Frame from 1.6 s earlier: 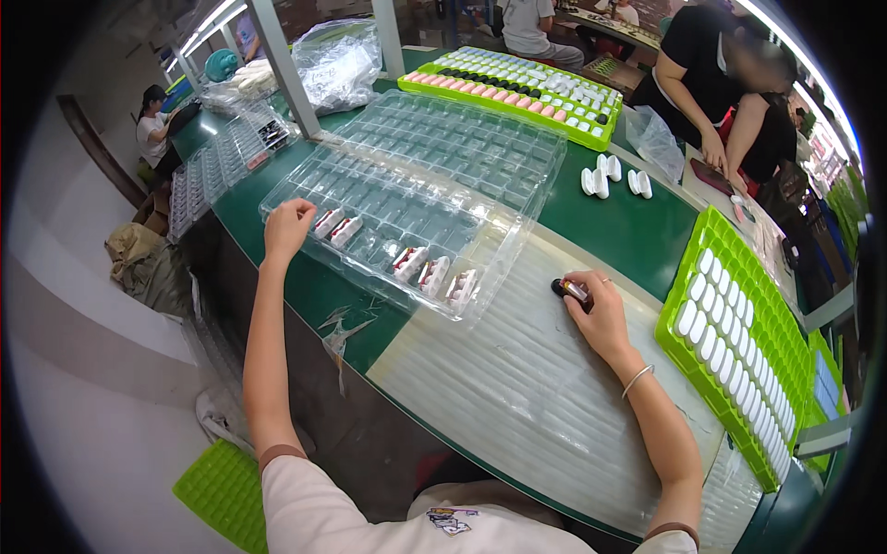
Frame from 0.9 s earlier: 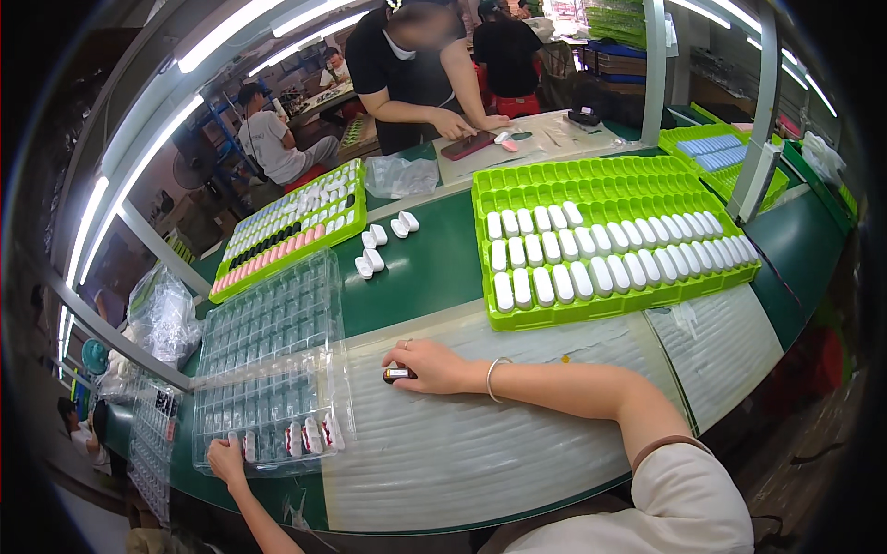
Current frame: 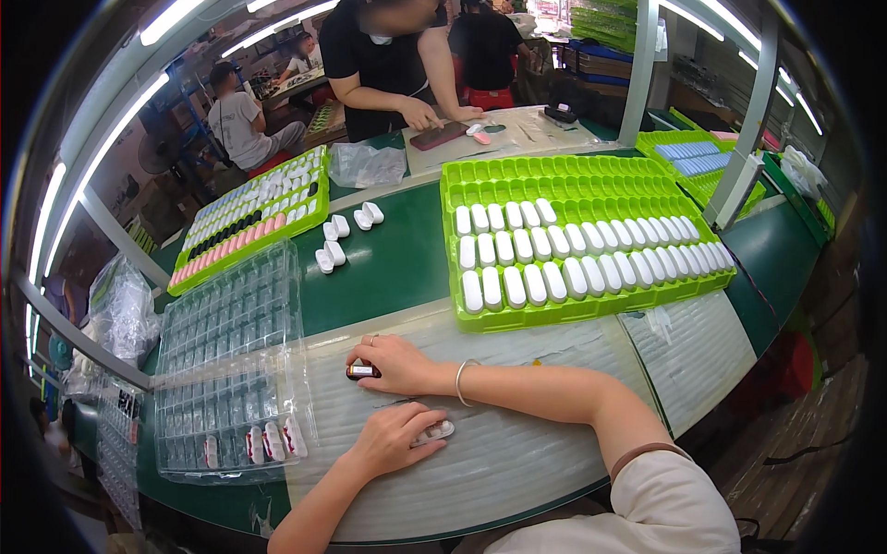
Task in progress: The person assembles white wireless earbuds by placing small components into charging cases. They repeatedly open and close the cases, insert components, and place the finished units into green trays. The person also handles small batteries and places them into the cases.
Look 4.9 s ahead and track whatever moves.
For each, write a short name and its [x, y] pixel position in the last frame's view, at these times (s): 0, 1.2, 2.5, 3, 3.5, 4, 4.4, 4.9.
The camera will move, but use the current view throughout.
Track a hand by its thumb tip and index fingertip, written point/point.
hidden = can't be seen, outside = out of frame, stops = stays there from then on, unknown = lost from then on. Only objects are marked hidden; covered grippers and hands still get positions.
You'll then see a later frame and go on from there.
black insert with battery: [362, 371] [363, 370] [384, 205] [318, 283] [342, 370] [349, 364] stops
white insert with battery: [434, 432] [441, 436] [451, 432] [444, 437] [448, 438] [450, 439] [401, 394] [407, 328]
white earbud charging case: [330, 256] [330, 256] [330, 256] [330, 256] [330, 256] [349, 251] [408, 322] [439, 364]
left hand: [442, 441]/[443, 417] [445, 448]/[445, 429] [457, 444]/[457, 426] [451, 447]/[451, 429] [454, 448]/[454, 428] [454, 447]/[451, 431] [418, 403]/[414, 384] [412, 340]/[395, 308]
right hand: [363, 384]/[356, 367] [365, 382]/[357, 366] [379, 200]/[380, 203] [325, 277]/[326, 270] [352, 360]/[337, 348] [362, 265]/[355, 255] [417, 346]/[417, 329] [442, 386]/[418, 354]

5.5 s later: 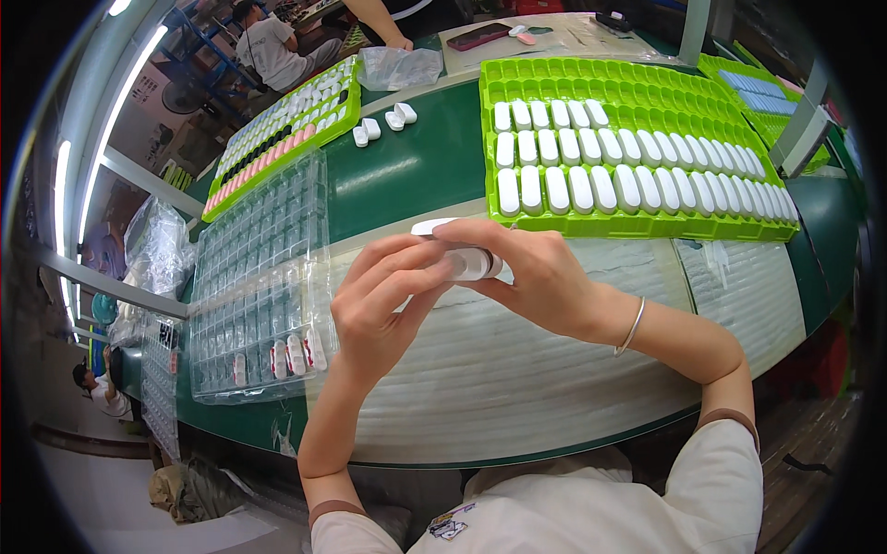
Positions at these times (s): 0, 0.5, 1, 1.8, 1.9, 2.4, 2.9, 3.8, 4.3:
white insert with battery: [459, 263] [483, 339] [478, 353] [498, 331] [499, 305] [430, 257] [432, 299] [472, 281] [490, 298]
white earbud charging case: [457, 249] [538, 301] [501, 294] [441, 311] [437, 300] [371, 288] [350, 328] [372, 301] [390, 293]
left hand: [448, 276]/[447, 267] [462, 347]/[467, 335] [456, 359]/[461, 345] [478, 323]/[480, 312] [469, 309]/[470, 289] [453, 289]/[404, 269] [472, 320]/[421, 332] [462, 338]/[392, 351] [359, 405]/[285, 375]
right hand: [466, 291]/[442, 231] [518, 405]/[413, 249] [496, 410]/[404, 238] [505, 419]/[428, 205] [506, 381]/[434, 200] [419, 201]/[450, 228] [449, 236]/[440, 286] [466, 315]/[445, 235] [486, 324]/[476, 249]

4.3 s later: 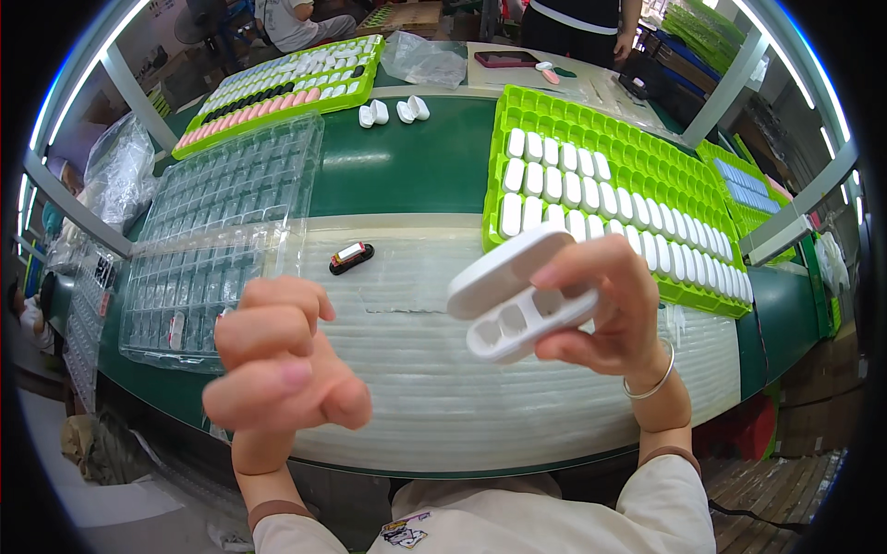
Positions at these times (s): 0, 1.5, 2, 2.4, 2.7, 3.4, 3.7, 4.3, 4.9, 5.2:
white insert with battery: [527, 316] [494, 334] [490, 340] [471, 350] [498, 343] hidden hidden hidden hidden hidden
white insert with battery: [176, 330] [176, 330] [176, 330] [176, 330] [176, 330] [176, 330] [176, 330] [177, 325] [155, 339] [197, 291]
white earbud charging case: [523, 295] [483, 318] [484, 324] [458, 345] [495, 337] [723, 242] [727, 248] hidden hidden hidden
white earbud charging case: [413, 109] [413, 109] [413, 109] [413, 109] [413, 109] [413, 109] [413, 109] [413, 109] [424, 109] [449, 114]
left hand: [391, 409]/[302, 363] [466, 391]/[458, 427] [396, 473]/[320, 490] [457, 441]/[434, 429] [368, 427]/[303, 352] [165, 274]/[155, 255] [162, 307]/[152, 296] [178, 319]/[168, 332] [148, 333]/[154, 323] [191, 289]/[206, 273]
right hand: [509, 339]/[531, 267] [489, 357]/[476, 296] [486, 370]/[490, 308] [467, 391]/[449, 310] [510, 365]/[496, 290] [733, 245]/[724, 234] [735, 248]/[726, 234] [616, 157]/[608, 138] [438, 109]/[424, 103] [444, 133]/[443, 121]

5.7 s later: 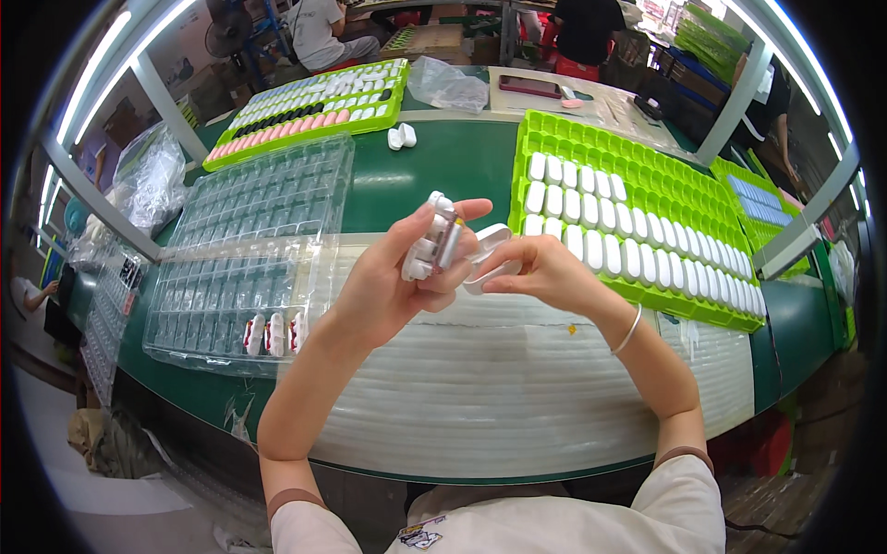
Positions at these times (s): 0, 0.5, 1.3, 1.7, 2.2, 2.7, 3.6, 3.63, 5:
white insert with battery: [434, 237] [495, 260] [504, 290] [521, 352] [528, 350] [590, 355] [583, 340] [585, 338] [542, 289]
white earbud charging case: [492, 259] [504, 330] [528, 277] [553, 320] [555, 325] [562, 334] [560, 311] [562, 310] [546, 285]
left hand: [420, 203]/[479, 212] [478, 261]/[496, 233] [498, 300]/[507, 288] [504, 352]/[516, 340] [509, 356]/[525, 338] [537, 363]/[549, 351] [538, 347]/[552, 324] [539, 345]/[552, 321] [508, 305]/[536, 272]
right hand: [487, 293]/[483, 275] [510, 346]/[484, 320] [505, 317]/[520, 262] [528, 397]/[505, 238] [527, 414]/[498, 237] [573, 434]/[514, 263] [587, 393]/[532, 269] [587, 391]/[531, 268] [559, 313]/[511, 219]

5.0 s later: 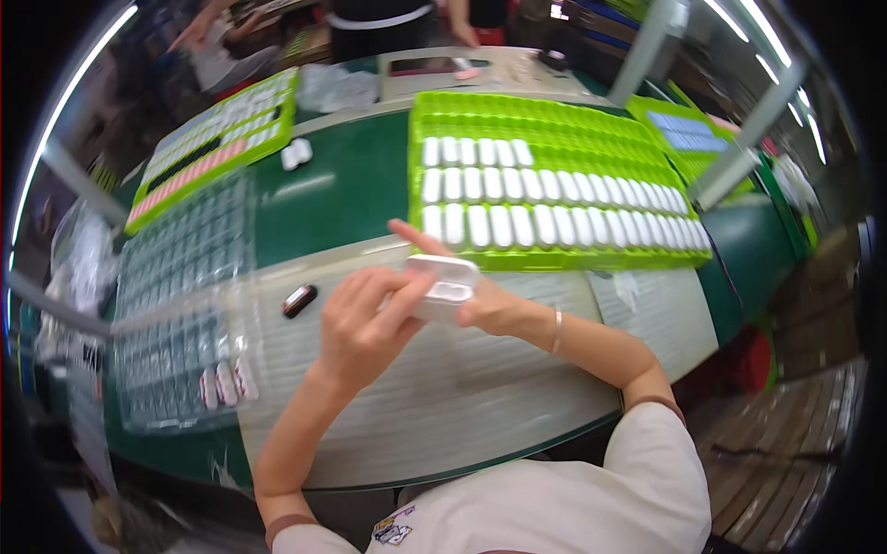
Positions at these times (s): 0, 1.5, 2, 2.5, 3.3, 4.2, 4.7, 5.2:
white insert with battery: [443, 289] [429, 292] [441, 315] [446, 323] [445, 325] [456, 337] [412, 271] [372, 157]
white earbud charging case: [443, 287] [443, 297] [447, 314] [440, 323] [430, 321] [429, 327] [400, 276] [371, 158]
left hand: [418, 309]/[431, 277] [458, 316]/[413, 322] [454, 326]/[415, 351] [450, 342]/[406, 376] [419, 356]/[401, 380] [417, 361]/[402, 392] [406, 306]/[384, 331] [386, 178]/[372, 186]
right hand: [455, 318]/[402, 225] [485, 223]/[443, 278] [483, 234]/[451, 297] [490, 253]/[442, 300] [497, 278]/[451, 304] [517, 358]/[464, 320] [406, 300]/[419, 237] [378, 191]/[377, 140]

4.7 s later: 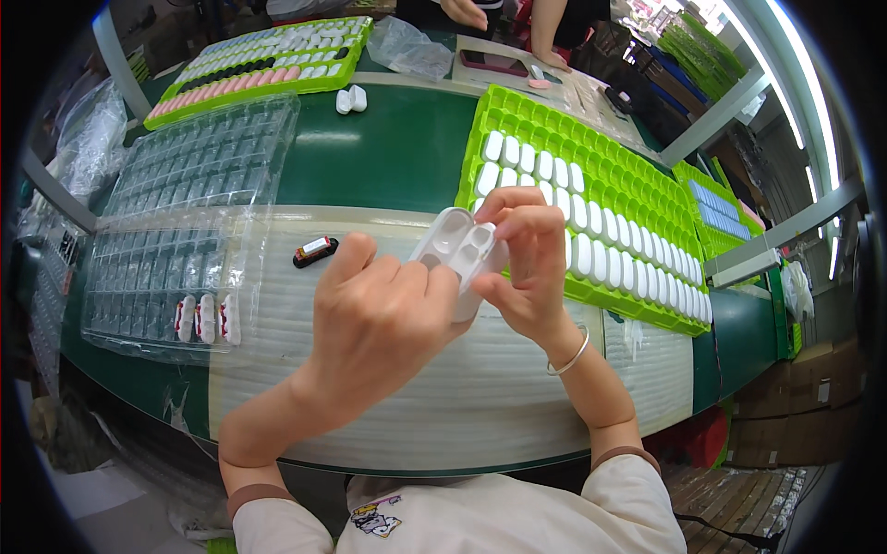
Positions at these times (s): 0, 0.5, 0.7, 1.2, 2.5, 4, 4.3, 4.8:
white insert with battery: [468, 258] [432, 127] [442, 108] [447, 119] hidden hidden hidden hidden
white insert with battery: [186, 319] [186, 319] [186, 319] [186, 319] [186, 319] [374, 268] [380, 284] [376, 290]
white earbud charging case: [460, 260] [431, 128] [443, 110] [442, 114] outside hidden hidden hidden
left hand: [446, 292]/[420, 313] [438, 153]/[422, 156] [437, 128]/[430, 122] [437, 123]/[438, 106] [437, 129]/[432, 124] [365, 264]/[361, 229] [396, 320]/[369, 248] [395, 332]/[371, 247]
right hand: [454, 287]/[487, 225] [431, 164]/[441, 112] [441, 120]/[444, 100] [448, 104]/[437, 100] [410, 304]/[392, 259] [373, 315]/[376, 237] [373, 319]/[372, 263] [369, 326]/[376, 274]

